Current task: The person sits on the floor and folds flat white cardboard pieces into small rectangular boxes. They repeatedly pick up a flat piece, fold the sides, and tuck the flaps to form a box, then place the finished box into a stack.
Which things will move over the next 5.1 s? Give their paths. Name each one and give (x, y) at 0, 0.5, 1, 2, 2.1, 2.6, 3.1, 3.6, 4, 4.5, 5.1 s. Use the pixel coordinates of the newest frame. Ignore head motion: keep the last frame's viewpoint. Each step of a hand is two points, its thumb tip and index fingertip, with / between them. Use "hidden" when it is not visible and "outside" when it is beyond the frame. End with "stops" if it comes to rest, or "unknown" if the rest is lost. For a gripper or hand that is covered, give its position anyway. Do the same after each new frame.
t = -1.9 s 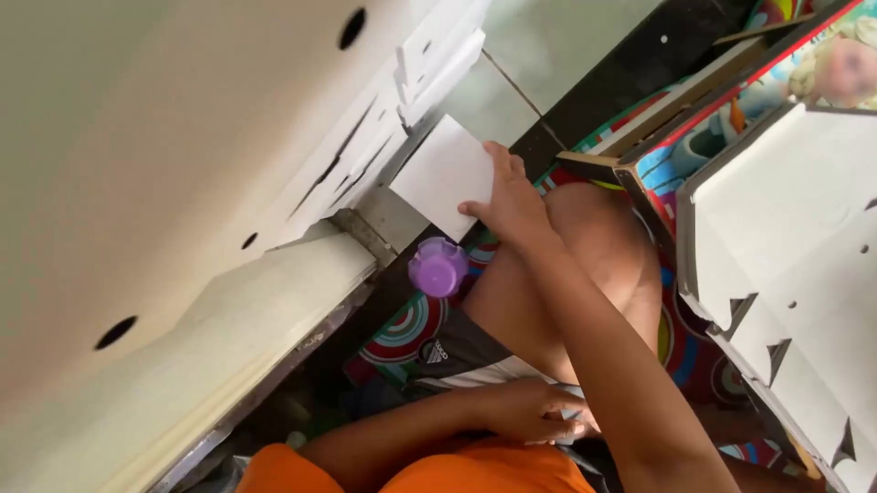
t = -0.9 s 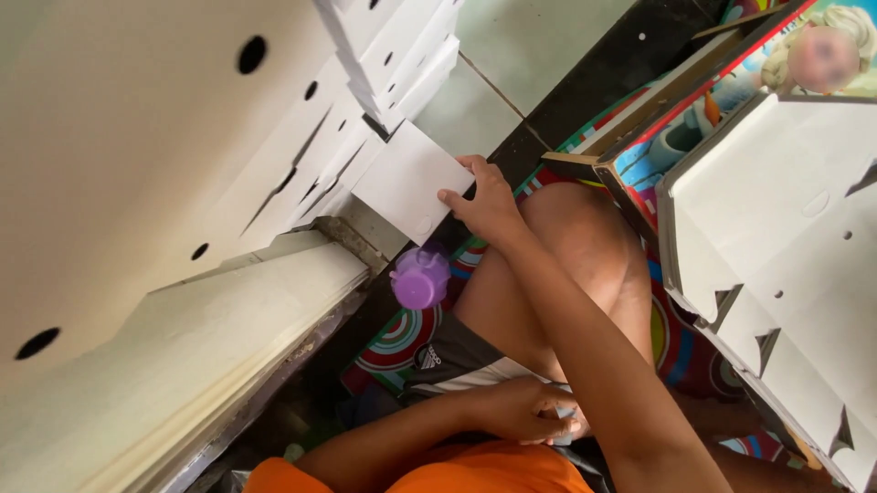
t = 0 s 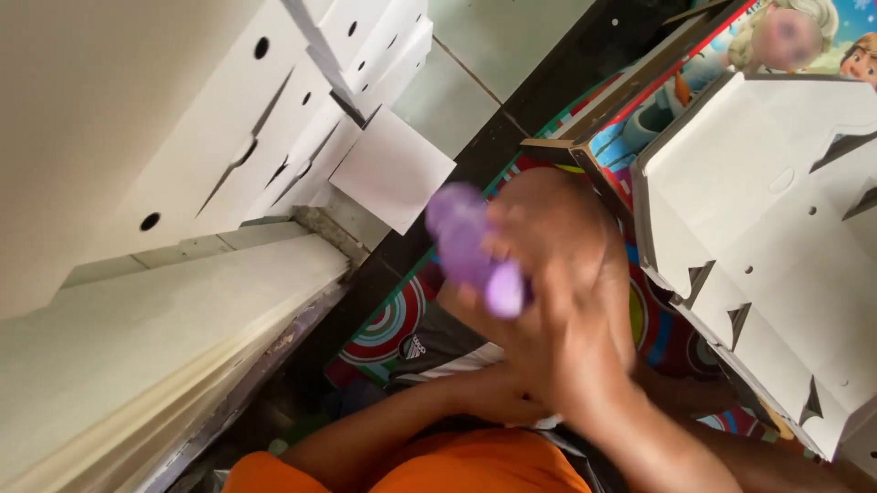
folded white cardboard box: (392, 170) (392, 170) (382, 176) (402, 214) stops
purple plastic bottle: (473, 249) (511, 132) (521, 137) stops
white die-cut cardboard box blank: (774, 240) (774, 240) (774, 240) (774, 240) (774, 240) (729, 225) (729, 227) (701, 246) (681, 227) (673, 216) (697, 223)
left hand: (553, 408)/(527, 413) (561, 407)/(590, 409) (560, 406)/(577, 402) (565, 402)/(585, 407) (566, 401)/(587, 406) (561, 396)/(576, 390) (557, 394)/(571, 388) (555, 388)/(568, 380) stops
right hand: (466, 296)/(503, 235) (508, 132)/(535, 91) (401, 202)/(420, 131) (636, 357)/(661, 310) (676, 341)/(701, 290) (688, 324)/(703, 274) (795, 309)/(781, 287) (696, 376)/(727, 306) (728, 385)/(735, 352) (750, 357)/(751, 322) (781, 389)/(787, 356)

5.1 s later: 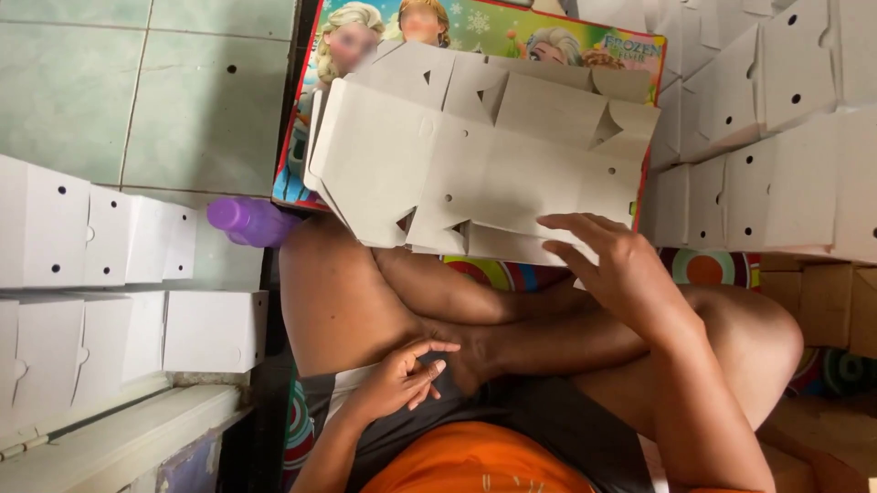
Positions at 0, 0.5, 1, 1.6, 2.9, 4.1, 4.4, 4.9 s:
white die-cut cardboard box blank: (482, 167) (486, 165) (482, 167) (468, 176) (456, 171) (529, 104) (495, 132) (507, 149)
left hand: (444, 363)/(462, 349) (449, 370)/(466, 359) (432, 324)/(450, 289) (483, 286)/(453, 217) (483, 292)/(469, 227) (453, 350)/(443, 296) (458, 358)/(444, 304) (456, 344)/(444, 288)
right hand: (552, 249)/(540, 222) (553, 235)/(542, 221) (551, 243)/(541, 231) (545, 245)/(553, 259) (549, 235)/(552, 232) (558, 237)/(575, 175) (456, 219)/(447, 159) (578, 240)/(547, 244)

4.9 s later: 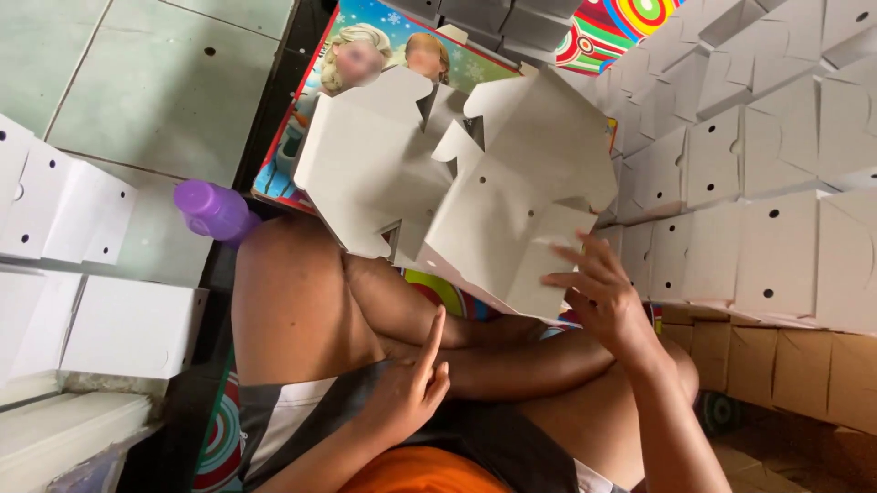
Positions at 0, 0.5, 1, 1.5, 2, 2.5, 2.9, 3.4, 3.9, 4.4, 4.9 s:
white die-cut cardboard box blank: (521, 192) (532, 242) (518, 239) (517, 230) (521, 230) (522, 231) (525, 230) (539, 238) (548, 236) (548, 235) (542, 242)
left hand: (446, 369)/(444, 313) (411, 324)/(409, 268) (429, 319)/(442, 264) (426, 318)/(436, 258) (421, 312)/(418, 246) (429, 295)/(449, 234) (429, 290)/(455, 233) (428, 272)/(453, 231) (423, 276)/(453, 246) (426, 272)/(453, 245) (416, 269)/(443, 248)
right hand: (571, 282)/(546, 282) (485, 268)/(475, 233) (453, 300)/(461, 258) (461, 247)/(468, 245) (464, 264)/(475, 265) (474, 278)/(465, 259) (485, 259)/(474, 258) (478, 260)/(461, 239) (461, 255)/(447, 252) stops

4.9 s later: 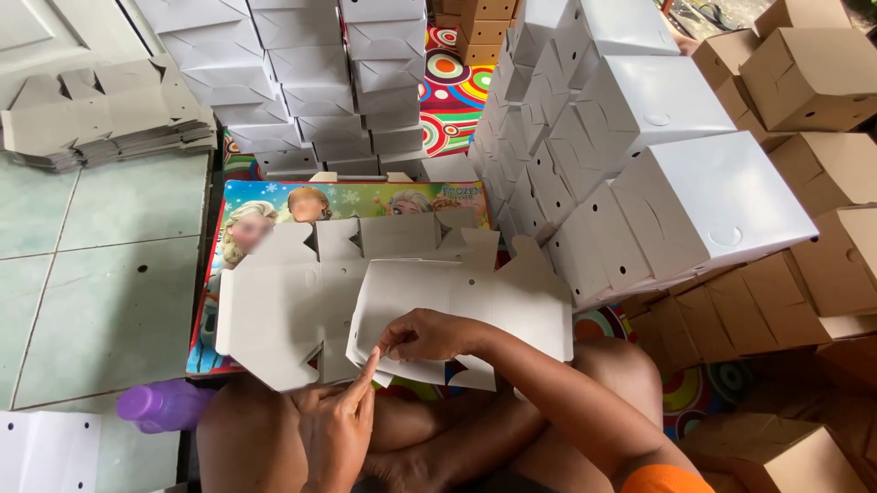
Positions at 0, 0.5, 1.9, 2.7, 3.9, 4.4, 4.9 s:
white die-cut cardboard box blank: (459, 308) (460, 307) (454, 318) (447, 312) (423, 309) (430, 302) (421, 291)
folded white cardboard box: (713, 203) (713, 203) (695, 166) (672, 179) stops
left hand: (362, 381)/(374, 353) (367, 381)/(379, 356) (363, 387)/(370, 365) (360, 382)/(368, 361) (358, 376)/(360, 373) (375, 372)/(372, 375) (377, 374)/(373, 379)
right hand: (393, 355)/(382, 356) (399, 346)/(384, 356) (659, 223)/(715, 188) (527, 357)/(539, 309) (477, 358)/(471, 348) (450, 347)/(448, 345) (432, 344)/(435, 341)

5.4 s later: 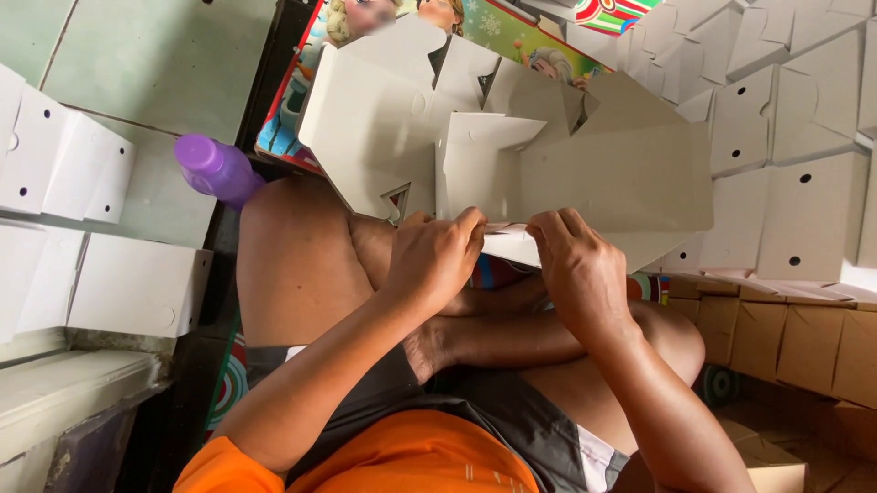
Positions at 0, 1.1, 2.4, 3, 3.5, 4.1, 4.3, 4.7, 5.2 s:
white die-cut cardboard box blank: (565, 171) (559, 158) (561, 172) (511, 345) (400, 320) (432, 296) (408, 293) (415, 283) (417, 285)
left hand: (475, 232)/(471, 237) (486, 237)/(479, 239) (523, 280)/(544, 251) (416, 272)/(453, 246) (346, 282)/(360, 244) (377, 290)/(383, 247) (376, 286)/(386, 249) (379, 285)/(388, 257) (365, 274)/(385, 252)
right hand: (535, 230)/(537, 234) (526, 234)/(522, 218) (572, 234)/(570, 229) (509, 289)/(505, 303) (385, 284)/(378, 301) (461, 352)/(432, 317) (409, 346)/(383, 328) (446, 354)/(422, 304) (442, 391)/(433, 353)

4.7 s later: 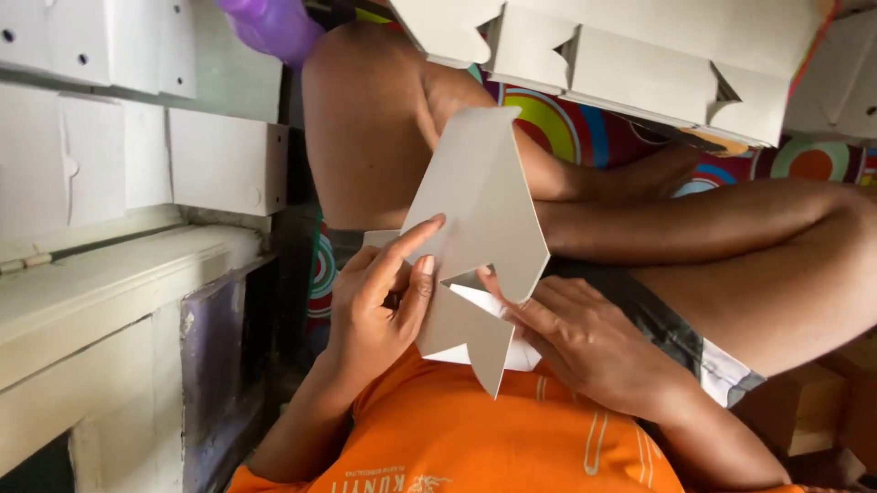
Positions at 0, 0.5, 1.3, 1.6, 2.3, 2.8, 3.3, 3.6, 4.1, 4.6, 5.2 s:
white die-cut cardboard box blank: (477, 253) (477, 260) (474, 262) (476, 264) (488, 260) (492, 252) (539, 268) outside outside outside (565, 28)
left hand: (427, 260)/(439, 222) (413, 237)/(435, 213) (425, 238)/(441, 202) (428, 237)/(444, 201) (445, 242)/(464, 204) (449, 245)/(467, 208) (396, 237)/(392, 188) (410, 244)/(393, 186) (422, 240)/(402, 177) (404, 233)/(368, 163) (395, 184)/(339, 97)
right hand: (514, 333)/(486, 275) (502, 403)/(496, 344) (488, 306)/(503, 303) (493, 308)/(508, 311) (501, 325)/(510, 306) (495, 314)/(496, 312) (577, 398)/(542, 361) (698, 103)/(702, 175) outside outside (643, 1)/outside

